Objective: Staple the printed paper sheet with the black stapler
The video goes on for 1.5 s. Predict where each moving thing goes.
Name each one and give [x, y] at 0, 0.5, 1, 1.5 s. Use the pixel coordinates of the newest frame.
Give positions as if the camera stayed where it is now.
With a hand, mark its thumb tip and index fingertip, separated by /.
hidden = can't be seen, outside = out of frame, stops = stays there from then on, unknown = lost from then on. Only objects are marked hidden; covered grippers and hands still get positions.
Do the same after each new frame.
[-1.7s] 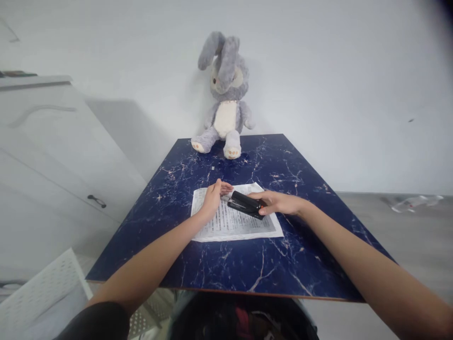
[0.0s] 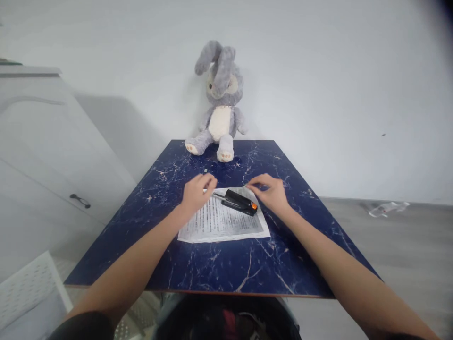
small strip of staples: [205, 170] [206, 171] [206, 176] [206, 183]
left hand: [213, 183]/[213, 184] [205, 174]/[210, 169] [193, 184]/[196, 185] [210, 186]/[210, 182]
right hand: [251, 186]/[251, 188] [260, 185]/[257, 181] [253, 185]/[247, 186] [239, 205]/[231, 193]

